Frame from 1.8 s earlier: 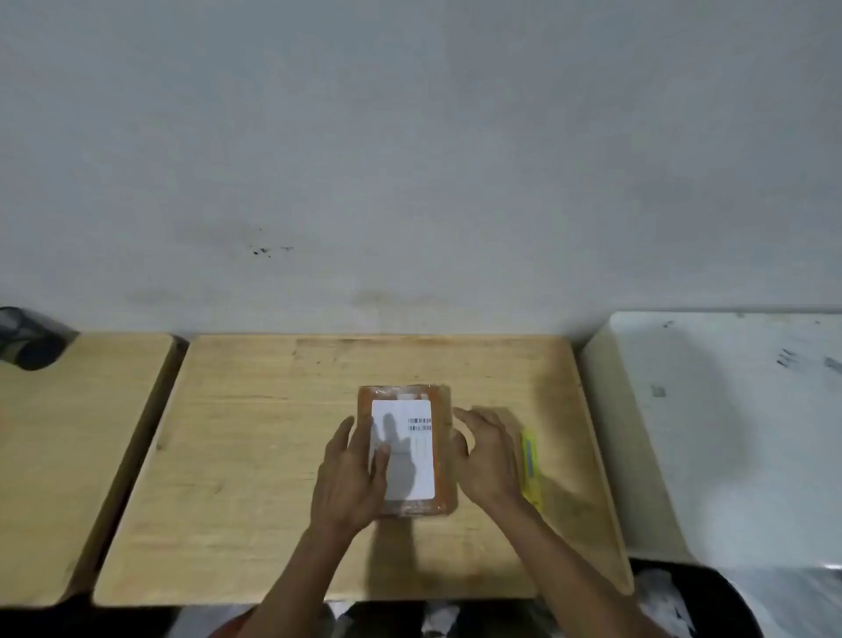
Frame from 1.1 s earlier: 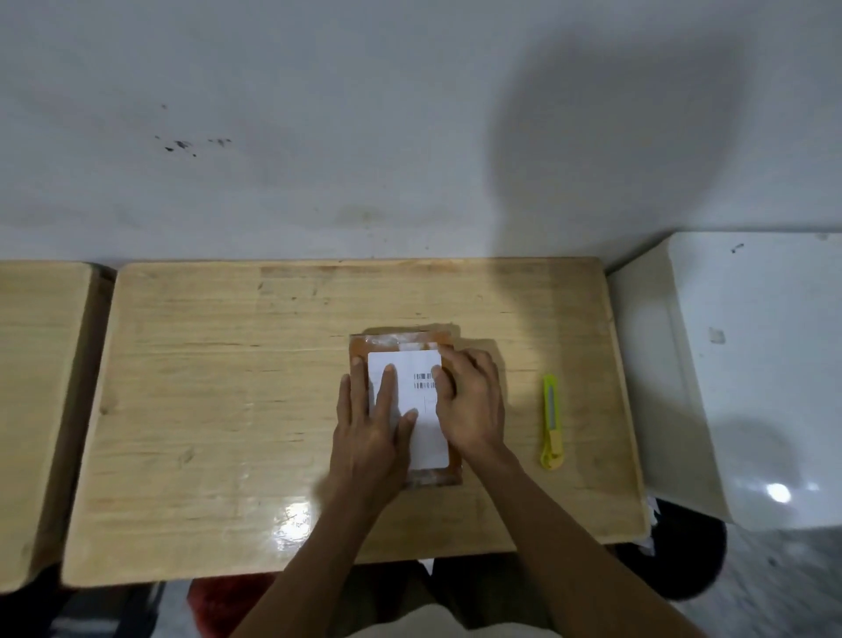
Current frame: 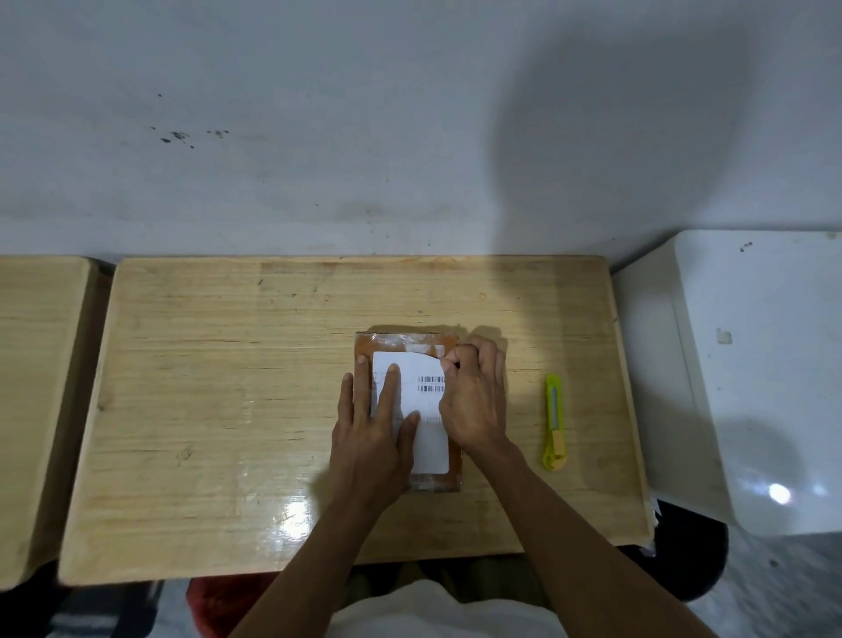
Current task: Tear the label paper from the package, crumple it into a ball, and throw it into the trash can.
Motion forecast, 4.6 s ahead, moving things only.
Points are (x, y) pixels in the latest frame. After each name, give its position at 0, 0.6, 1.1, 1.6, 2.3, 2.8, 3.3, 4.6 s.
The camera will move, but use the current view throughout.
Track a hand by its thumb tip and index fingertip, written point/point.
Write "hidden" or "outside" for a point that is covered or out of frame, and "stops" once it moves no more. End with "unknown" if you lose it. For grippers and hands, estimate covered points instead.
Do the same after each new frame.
left hand: (417, 417)/(389, 371) (415, 417)/(387, 369) (414, 416)/(386, 367) (414, 416)/(383, 367) (414, 413)/(371, 366) (421, 419)/(363, 360) (440, 487)/(363, 384) (435, 490)/(364, 387)
right hand: (451, 375)/(452, 365) (443, 367)/(439, 364) (440, 377)/(436, 380) (449, 374)/(426, 357) (435, 379)/(430, 378) (436, 388)/(438, 395) (439, 387)/(445, 397) (454, 383)/(454, 394)

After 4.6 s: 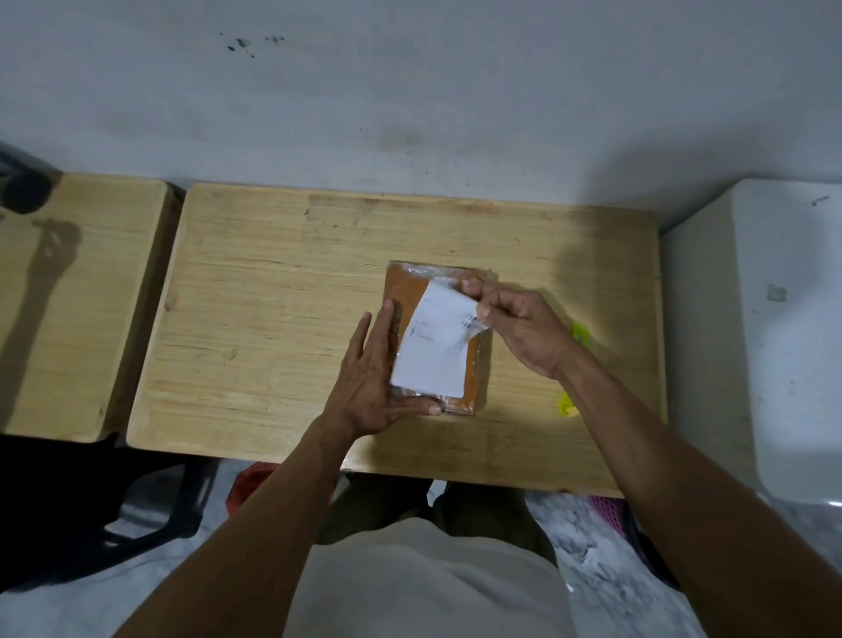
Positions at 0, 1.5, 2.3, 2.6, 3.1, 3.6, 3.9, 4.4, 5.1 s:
white paper shipping label: (435, 342) (495, 364) (607, 425) (561, 396) (656, 456) (685, 469) (824, 517) (802, 628) outside
left hand: (444, 403)/(388, 304) (474, 365)/(458, 331) (586, 390)/(596, 435) (534, 358)/(540, 368) (640, 406)/(648, 425) (685, 423)/(672, 444) (820, 465)/outside (838, 596)/(837, 598) outside
right hand: (474, 309)/(473, 319) (564, 367)/(566, 340) (637, 386)/(630, 399) (835, 361)/(801, 375) (698, 401)/(691, 405) (718, 419)/(718, 437) outside outside outside

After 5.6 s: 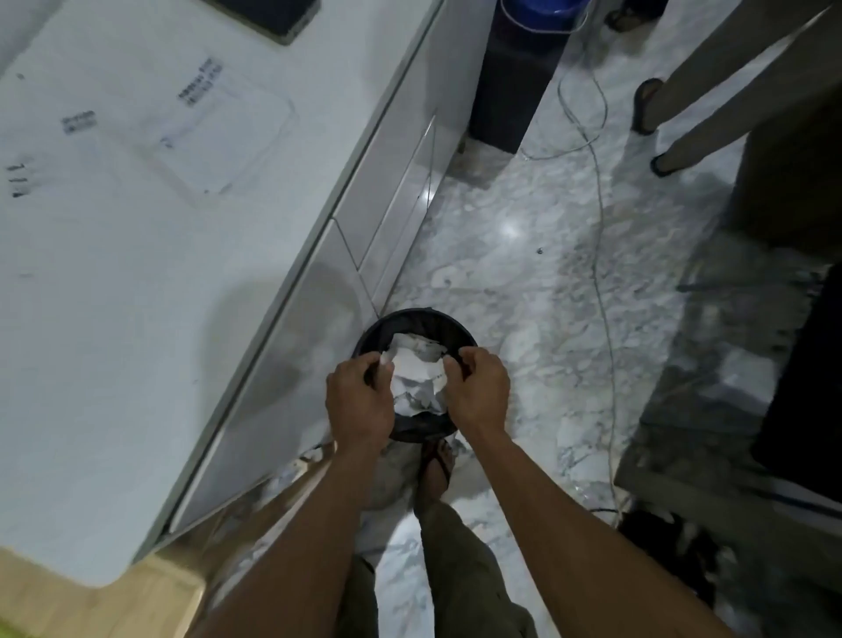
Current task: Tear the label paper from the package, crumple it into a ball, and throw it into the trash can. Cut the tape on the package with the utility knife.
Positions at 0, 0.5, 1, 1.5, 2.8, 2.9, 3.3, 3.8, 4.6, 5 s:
yellow-green utility knife: outside outside outside outside outside (2, 629) (8, 622) outside outside outside
left hand: (389, 363)/(381, 362) (393, 358)/(377, 355) (341, 429)/(327, 417) outside outside outside outside outside outside outside
right hand: (452, 356)/(459, 357) (450, 348)/(466, 341) (397, 398)/(408, 379) outside outside outside outside outside outside outside

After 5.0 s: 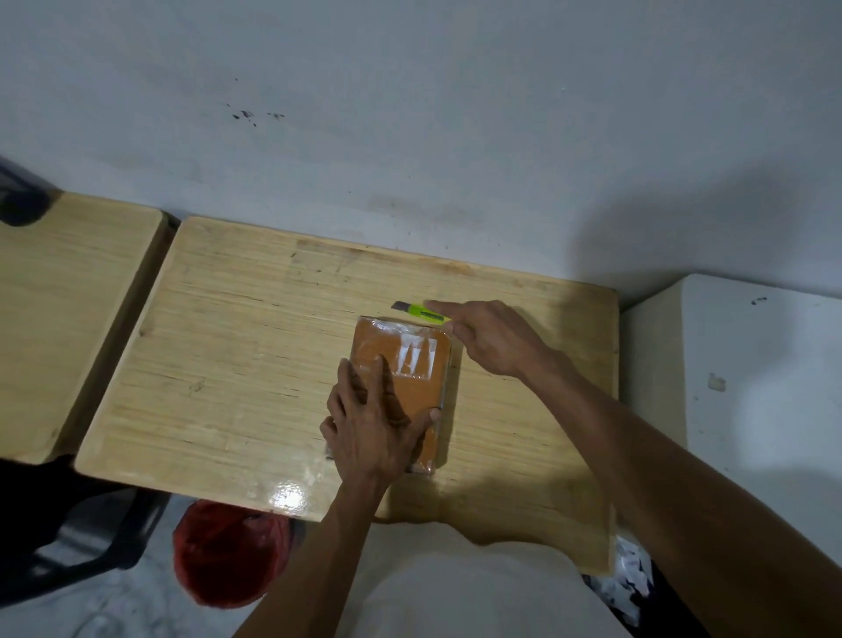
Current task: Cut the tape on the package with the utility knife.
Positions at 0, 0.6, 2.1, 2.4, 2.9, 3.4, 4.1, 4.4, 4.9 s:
yellow-green utility knife: (434, 316) (403, 316) (446, 323) (418, 321) (447, 328) (493, 342) (488, 437) (456, 466) (435, 454)
left hand: (437, 409)/(376, 356) (437, 408)/(374, 354) (437, 409)/(376, 357) (437, 408)/(375, 356) (433, 408)/(370, 357) (434, 412)/(374, 360) (392, 395)/(364, 328) (401, 379)/(407, 308) (386, 389)/(398, 332)
right hand: (451, 317)/(429, 295) (432, 321)/(389, 295) (482, 321)/(440, 298) (451, 320)/(411, 298) (468, 324)/(440, 306) (525, 347)/(491, 324) (442, 441)/(483, 427) (408, 449)/(444, 453) (408, 456)/(430, 452)

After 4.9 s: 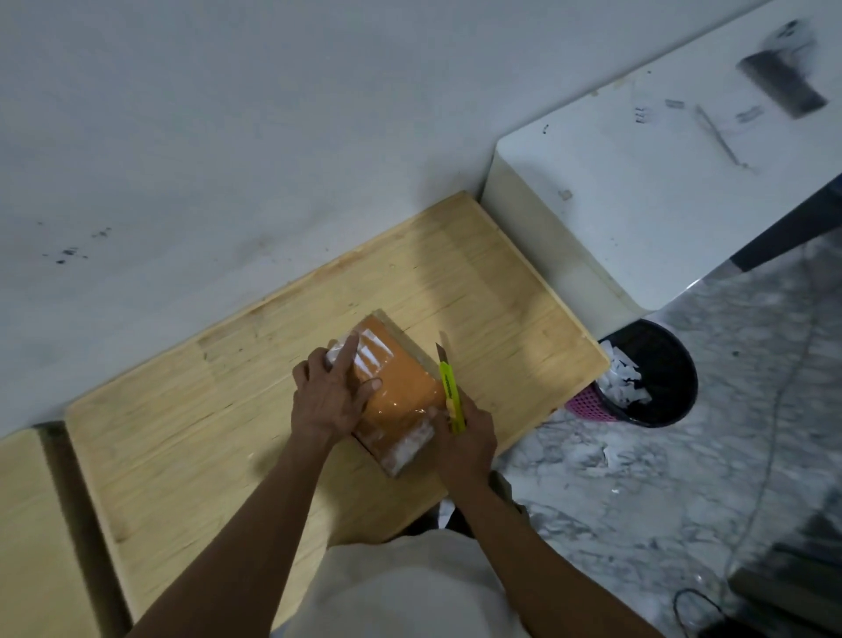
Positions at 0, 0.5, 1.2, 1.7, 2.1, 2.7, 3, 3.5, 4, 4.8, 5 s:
yellow-green utility knife: (451, 393) (432, 337) (447, 307) (462, 334) (450, 332) (448, 334) (447, 332) (445, 337) (462, 366) (499, 405) (519, 380)
left hand: (379, 378)/(350, 333) (380, 407)/(322, 385) (412, 384)/(348, 373) (409, 376)/(358, 349) stops
right hand: (435, 408)/(447, 394) (420, 361)/(425, 342) (452, 321)/(443, 317) (472, 349)/(463, 324) (460, 347)/(449, 312) (459, 351)/(451, 317) (458, 353)/(448, 315) (462, 371)/(450, 326) (483, 393)/(467, 353) (513, 424)/(496, 394) (520, 386)/(514, 367)

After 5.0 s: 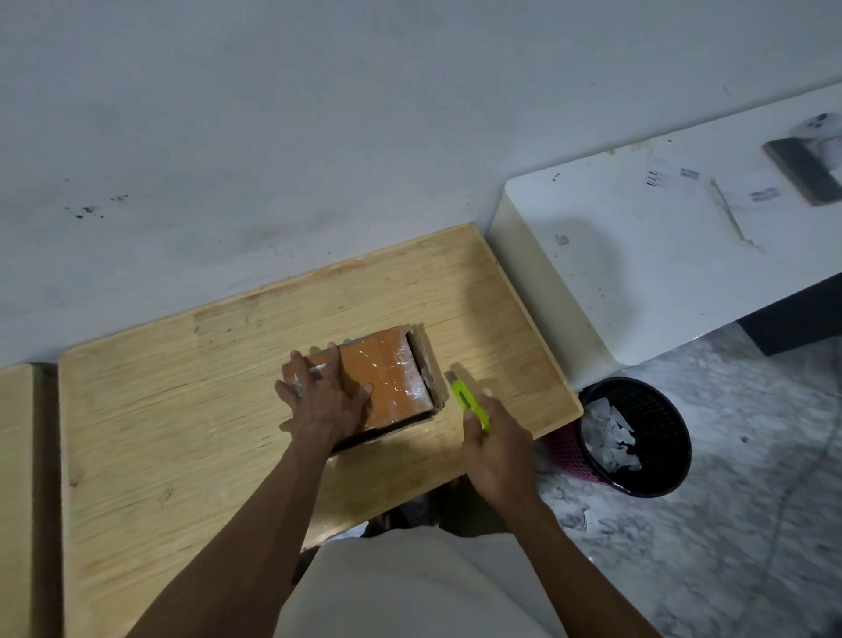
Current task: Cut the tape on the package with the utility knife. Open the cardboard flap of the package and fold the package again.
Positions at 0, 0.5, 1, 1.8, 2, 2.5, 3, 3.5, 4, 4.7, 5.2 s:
brown taped cardboard package: (360, 387) (360, 387) (360, 387) (360, 387) (360, 387) (360, 387) (362, 391) (361, 391) (360, 382) (355, 364) (358, 375)
yellow-green utility knife: (472, 405) (461, 353) (469, 329) (470, 333) (472, 335) (473, 339) (479, 348) stops
left hand: (369, 386)/(336, 346) (367, 386)/(335, 349) (368, 386)/(333, 345) (367, 387)/(331, 346) (367, 387)/(332, 345) (367, 389)/(330, 346) (354, 405)/(299, 368) (323, 418)/(285, 380) (300, 364)/(282, 351) (337, 336)/(288, 311) (342, 387)/(313, 358)
right hand: (471, 410)/(472, 392) (475, 361)/(469, 362) (468, 330)/(465, 343) (474, 339)/(473, 319) (477, 340)/(472, 335) (477, 346)/(489, 350) (417, 375)/(418, 360) (426, 378)/(419, 359) (409, 318)/(396, 322) (372, 296)/(375, 281) (370, 368)/(368, 333)

